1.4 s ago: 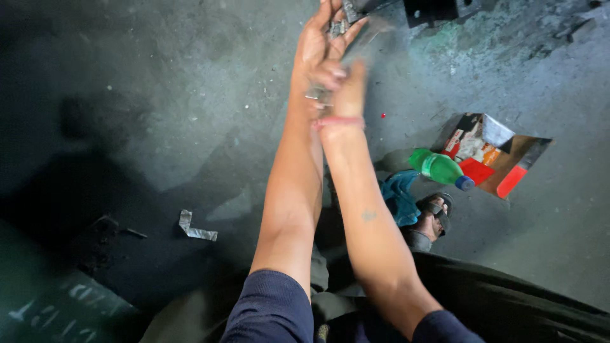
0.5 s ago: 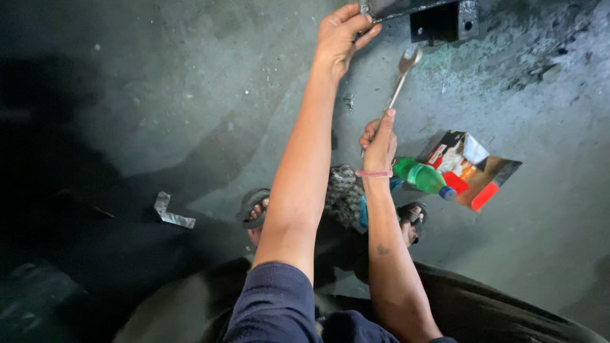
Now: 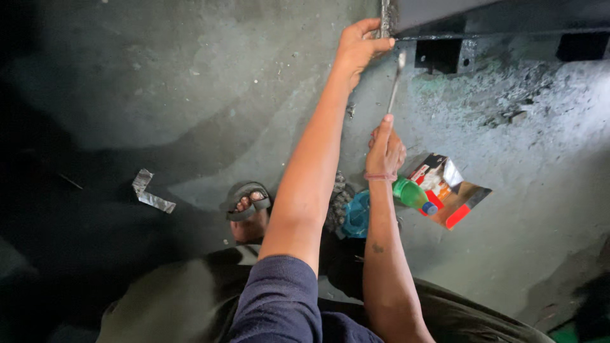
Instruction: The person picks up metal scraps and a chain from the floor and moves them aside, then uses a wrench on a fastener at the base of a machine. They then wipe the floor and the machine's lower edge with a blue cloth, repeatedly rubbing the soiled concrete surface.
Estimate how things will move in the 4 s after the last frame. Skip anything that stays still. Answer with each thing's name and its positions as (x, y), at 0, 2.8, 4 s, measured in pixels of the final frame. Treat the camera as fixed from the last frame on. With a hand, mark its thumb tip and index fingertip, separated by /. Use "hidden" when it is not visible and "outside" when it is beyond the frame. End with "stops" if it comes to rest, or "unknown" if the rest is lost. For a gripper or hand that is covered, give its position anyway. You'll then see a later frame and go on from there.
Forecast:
silver open-ended wrench: (393, 101) (365, 76) (391, 67)
left hand: (403, 30)/(400, 8) outside unknown
right hand: (390, 112)/(372, 138) (376, 69)/(361, 80) (393, 79)/(395, 91)

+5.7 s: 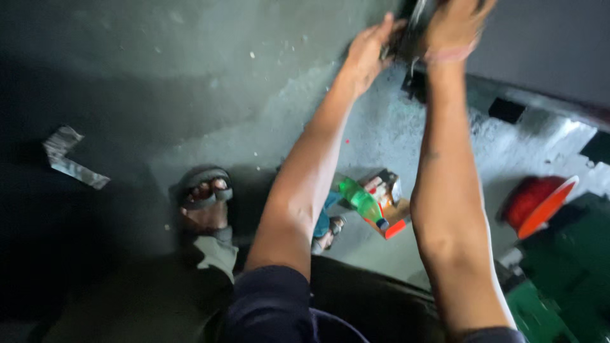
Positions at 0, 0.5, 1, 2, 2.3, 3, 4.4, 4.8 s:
silver open-ended wrench: hidden (407, 215) (402, 263) (333, 245) (331, 256) (331, 256) (341, 248) (341, 248)
blue cloth: (325, 217) (325, 217) (325, 217) (325, 217) (325, 217) (325, 217) (304, 213) (334, 254)
small dark metal scraps: (389, 48) (373, 59) (359, 70) (292, 83) (292, 77) (374, 118) hidden hidden
left hand: (396, 3)/(419, 12) (402, 26)/(408, 28) (376, 48)/(382, 46) (294, 96)/(285, 81) (293, 88)/(296, 79) (377, 123)/(374, 122) (270, 214)/(284, 197) (261, 204)/(263, 198)

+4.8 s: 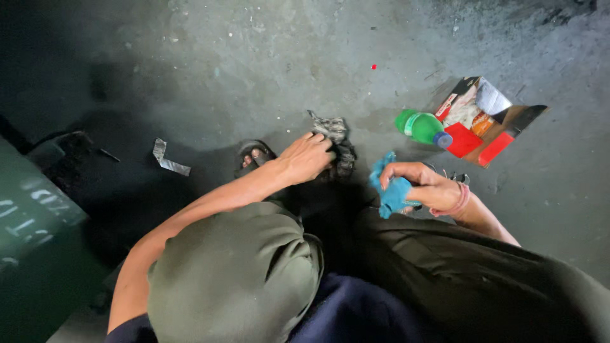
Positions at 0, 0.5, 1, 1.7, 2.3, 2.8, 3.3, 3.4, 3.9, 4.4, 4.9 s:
silver open-ended wrench: (468, 206) (468, 206) (468, 206) (468, 206) (468, 206) (463, 206) (565, 217) outside (382, 40) (336, 21) (419, 30)
blue cloth: (392, 188) (430, 175) (386, 148) (350, 97) (343, 107) (351, 100) (330, 100) (327, 100) (312, 149) (314, 151) (317, 151)
left hand: (328, 168)/(330, 162) (382, 194)/(388, 185) (371, 123)/(388, 112) (341, 92)/(341, 81) (332, 88)/(330, 90) (343, 88)/(340, 84) (320, 94)/(324, 91) (317, 93)/(323, 93) (312, 148)/(307, 136) (316, 153)/(311, 140) (317, 152)/(311, 140)
right hand: (396, 198)/(381, 189) (458, 171)/(455, 150) (393, 155)/(394, 126) (387, 150)/(391, 127) (419, 207)/(424, 209) (457, 218)/(471, 213) (528, 217)/(543, 225) (553, 219)/(571, 229) (396, 27)/(373, 53) outside/(365, 12) (432, 10)/(389, 20)

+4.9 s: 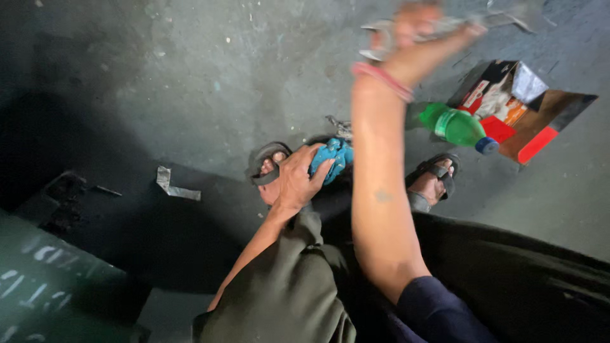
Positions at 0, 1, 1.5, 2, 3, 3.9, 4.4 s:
silver open-ended wrench: (448, 27) (388, 74) stops
blue cloth: (333, 160) outside outside outside outside outside outside
left hand: (331, 160)/(323, 147) outside outside outside outside outside outside
right hand: (463, 2)/(411, 15) (579, 44)/(606, 37) outside outside outside outside outside

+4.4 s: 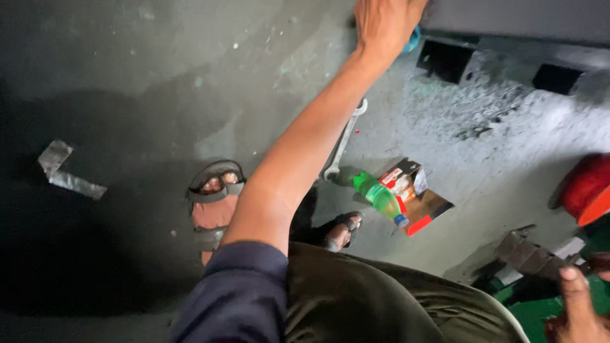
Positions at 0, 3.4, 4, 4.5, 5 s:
blue cloth: (412, 39) (401, 45) (370, 87) (397, 66) (397, 63)
left hand: outside (396, 27)/(400, 13) (378, 79)/(371, 60) (394, 32)/(374, 32) (395, 32)/(380, 25)
right hand: (552, 287)/(572, 266) (510, 299)/(527, 294) (481, 320)/(498, 320) (470, 324)/(487, 325) (477, 323)/(494, 327)

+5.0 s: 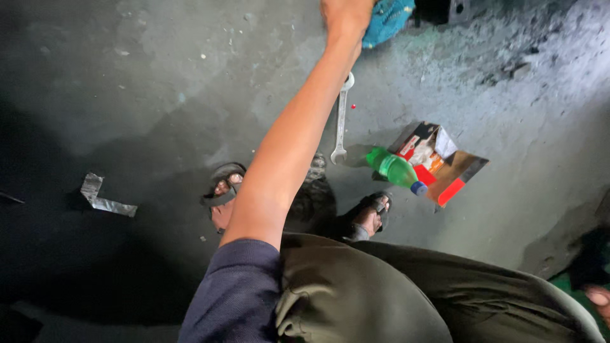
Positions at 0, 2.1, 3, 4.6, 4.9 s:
blue cloth: (387, 20) (382, 2) (577, 215) outside outside
left hand: outside outside (553, 232)/(594, 205) outside unknown
right hand: (560, 292)/(586, 294) (576, 259)/outside (588, 224)/outside (572, 271)/(591, 268) (573, 266)/(596, 265)

